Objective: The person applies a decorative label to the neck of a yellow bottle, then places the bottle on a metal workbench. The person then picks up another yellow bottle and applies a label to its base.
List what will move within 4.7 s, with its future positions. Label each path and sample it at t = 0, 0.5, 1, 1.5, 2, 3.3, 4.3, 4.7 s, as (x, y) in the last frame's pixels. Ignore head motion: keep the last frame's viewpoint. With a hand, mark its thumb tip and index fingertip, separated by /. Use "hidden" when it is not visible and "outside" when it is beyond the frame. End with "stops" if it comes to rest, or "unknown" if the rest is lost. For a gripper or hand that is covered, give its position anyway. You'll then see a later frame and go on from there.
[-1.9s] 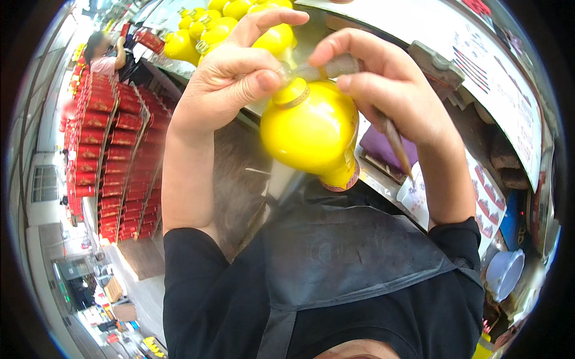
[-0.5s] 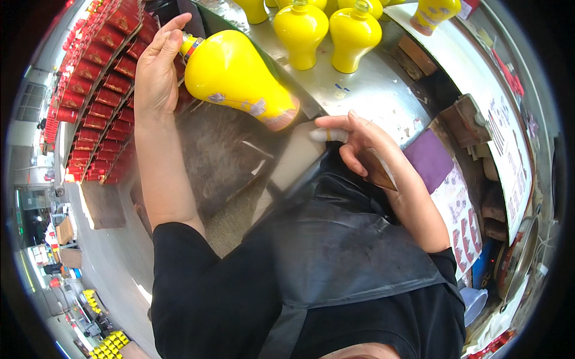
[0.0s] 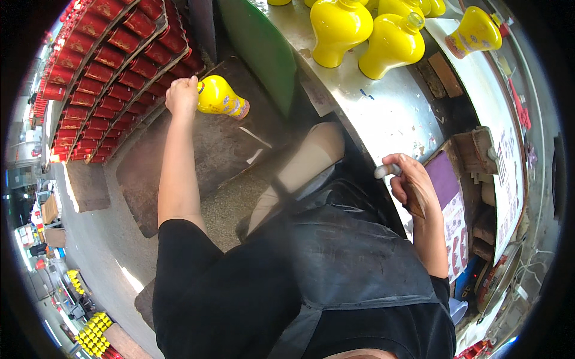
yellow bottle with floral decals: (220, 97) (227, 111) (231, 117) (249, 116) (303, 114) stops
plain yellow bottle: (339, 30) (339, 30) (339, 30) (337, 29) (411, 84) (450, 163) (455, 168) (452, 210)
brown pointed scraper: (413, 201) (419, 210) (414, 204) (418, 215) (433, 231) (429, 225) (467, 232) (454, 269)
left hand: (195, 76)/(191, 82) (223, 100)/(219, 108) (228, 106)/(227, 109) (342, 2)/outside (436, 67)/(433, 48) (471, 161)/(462, 132) (460, 195)/(472, 156) (442, 202)/(486, 204)
right hand: (401, 153)/(383, 161) (424, 164)/(400, 171) (416, 156)/(390, 166) (426, 162)/(394, 171) (457, 191)/(436, 186) (450, 195)/(463, 188) (490, 204)/(492, 194) (477, 231)/(473, 233)

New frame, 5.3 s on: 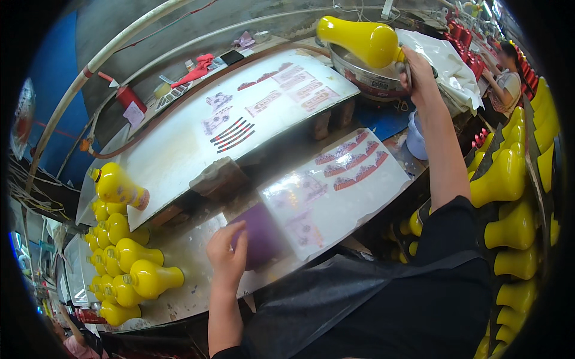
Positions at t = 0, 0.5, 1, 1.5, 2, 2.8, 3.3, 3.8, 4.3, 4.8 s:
plain yellow bottle: (364, 41) (376, 58) (378, 59) (382, 51) (327, 73) (238, 211) (237, 212) (231, 215) stops
brown pointed scraper: (407, 77) (402, 74) (398, 73) (398, 73) (400, 74) (284, 227) (341, 183) (375, 156) (374, 143) (395, 146)
left hand: (243, 233)/(242, 223) (231, 238)/(230, 231) (233, 239)/(232, 231) (231, 240)/(230, 233) (250, 217)/(239, 193) (234, 218)/(225, 203) (235, 222)/(226, 207) (222, 229)/(210, 213) (213, 230)/(209, 214) (219, 229)/(216, 214)
right hand: (405, 45)/(399, 54) (386, 52)/(384, 46) (388, 64)/(391, 58) (398, 47)/(399, 55) (350, 22)/(347, 22) (247, 204)/(245, 171) (412, 118)/(422, 115) (375, 129)/(379, 117) (380, 120)/(380, 109) (399, 116)/(402, 122)

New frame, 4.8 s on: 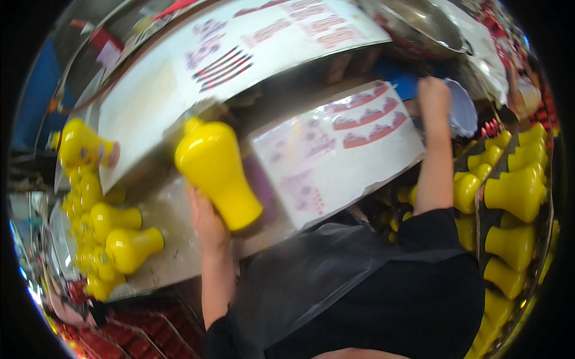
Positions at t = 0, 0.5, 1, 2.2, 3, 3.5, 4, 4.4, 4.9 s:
brown pointed scraper: (412, 109) (464, 119) (459, 115) (344, 185) (390, 185) (387, 181) (385, 182) (382, 167) (386, 162)
left hand: (201, 188)/(198, 167) (205, 179)/(189, 155) (216, 175)/(193, 156) (227, 187)/(204, 165) (307, 214)/(302, 191) (353, 188)/(354, 156) (350, 185)/(351, 157) (350, 181)/(350, 170) (352, 174)/(352, 169)
right hand: (423, 79)/(424, 86) (460, 94)/(460, 95) (458, 93)/(461, 95) (327, 150)/(324, 147) (389, 146)/(387, 137) (388, 147)/(383, 134) (378, 149)/(377, 131) (370, 140)/(369, 136) (370, 138)/(371, 135)

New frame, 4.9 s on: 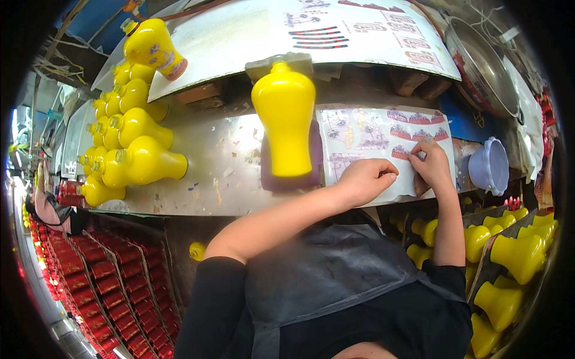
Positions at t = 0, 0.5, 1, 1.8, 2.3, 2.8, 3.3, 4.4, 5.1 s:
brown pointed scraper: (420, 184) (429, 200) (406, 217) (369, 217) (368, 214) (380, 199) (365, 191) (334, 251) (342, 256)
curved red and blue decal strip: (416, 155) (398, 171) (345, 210) (296, 210) (276, 207) (273, 184) (273, 166) (251, 203) (248, 215)
left hand: (392, 178)/(392, 174) (388, 163)/(388, 167) (327, 158)/(349, 153) (298, 175)/(321, 172) (263, 192)/(254, 164) (240, 177)/(229, 153) (234, 159)/(230, 145) (250, 185)/(256, 169) (262, 196)/(244, 160)
right hand: (414, 156)/(416, 154) (409, 167)/(410, 169) (358, 187)/(361, 185) (311, 186)/(314, 181) (310, 212)/(302, 186) (331, 180)/(330, 169) (324, 163)/(327, 157) (300, 212)/(297, 202) (309, 215)/(307, 194)

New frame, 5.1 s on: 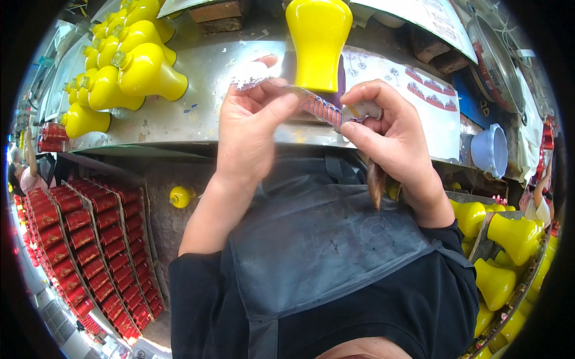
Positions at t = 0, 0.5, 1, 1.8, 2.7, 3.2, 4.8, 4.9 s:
brown pointed scraper: (376, 182) (355, 168) (353, 165) (359, 162) (373, 142) (389, 143) (355, 133) (352, 132)
curved red and blue decal strip: (296, 95) (289, 88) (290, 92) (287, 98) (292, 96) (309, 92) (320, 90) (321, 91)
left hand: (294, 99)/(275, 61) (307, 116)/(292, 71) (301, 110)/(290, 73) (298, 108)/(284, 66) (301, 104)/(283, 62) (289, 85)/(281, 66) (312, 80)/(290, 54) (313, 83)/(291, 54)
right hand: (343, 129)/(343, 107) (314, 115)/(306, 104) (310, 119)/(302, 109) (313, 113)/(308, 102) (331, 93)/(320, 88) (345, 104)/(349, 106) (328, 79)/(343, 55) (326, 78)/(344, 54)

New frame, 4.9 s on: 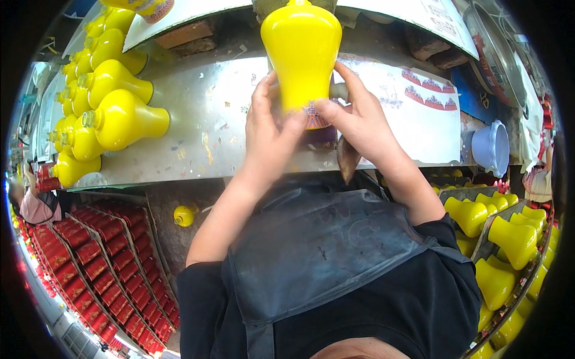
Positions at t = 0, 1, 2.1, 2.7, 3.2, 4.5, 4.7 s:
brown pointed scraper: (348, 159) (361, 60) (348, 150) (344, 150) (346, 159) (355, 156) (349, 161)
curved red and blue decal strip: (311, 117) (322, 122) (311, 119) (310, 118) (304, 122) (310, 118) (307, 117)
left hand: (302, 111)/(273, 76) (310, 107)/(274, 65) (307, 120)/(271, 71) (302, 111)/(272, 71) (286, 111)/(267, 75) (291, 104)/(274, 74) (293, 105)/(273, 72)
right hand: (315, 105)/(333, 66) (334, 12)/outside (315, 99)/(336, 52) (317, 97)/(335, 53) (317, 109)/(336, 54) (329, 105)/(336, 61) (322, 111)/(335, 60)

